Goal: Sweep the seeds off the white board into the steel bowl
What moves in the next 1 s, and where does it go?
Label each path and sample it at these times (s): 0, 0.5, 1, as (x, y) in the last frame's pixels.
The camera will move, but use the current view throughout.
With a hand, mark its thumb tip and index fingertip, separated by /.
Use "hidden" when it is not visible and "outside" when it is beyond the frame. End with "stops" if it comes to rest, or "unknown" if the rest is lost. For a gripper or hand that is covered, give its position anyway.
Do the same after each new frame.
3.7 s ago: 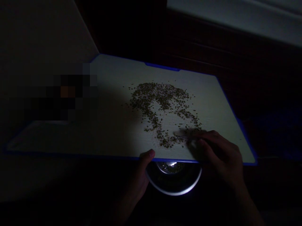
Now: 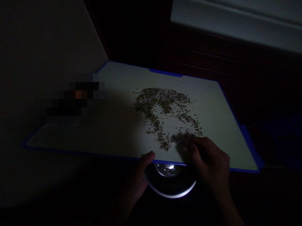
clear plastic scraper: (184, 141) (187, 132) (184, 146)
right hand: (192, 146)/(188, 142) (197, 140)/(193, 135) (190, 147)/(185, 144)

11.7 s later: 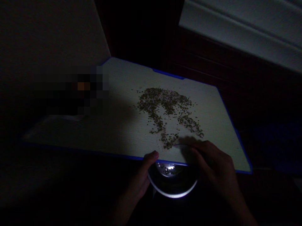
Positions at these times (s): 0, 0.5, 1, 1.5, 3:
clear plastic scraper: (184, 146) (180, 140) (181, 140) (174, 140) (188, 139)
right hand: (193, 152)/(188, 150) (187, 146)/(184, 142) (188, 139)/(191, 142) (178, 138)/(185, 152) (192, 138)/(197, 149)

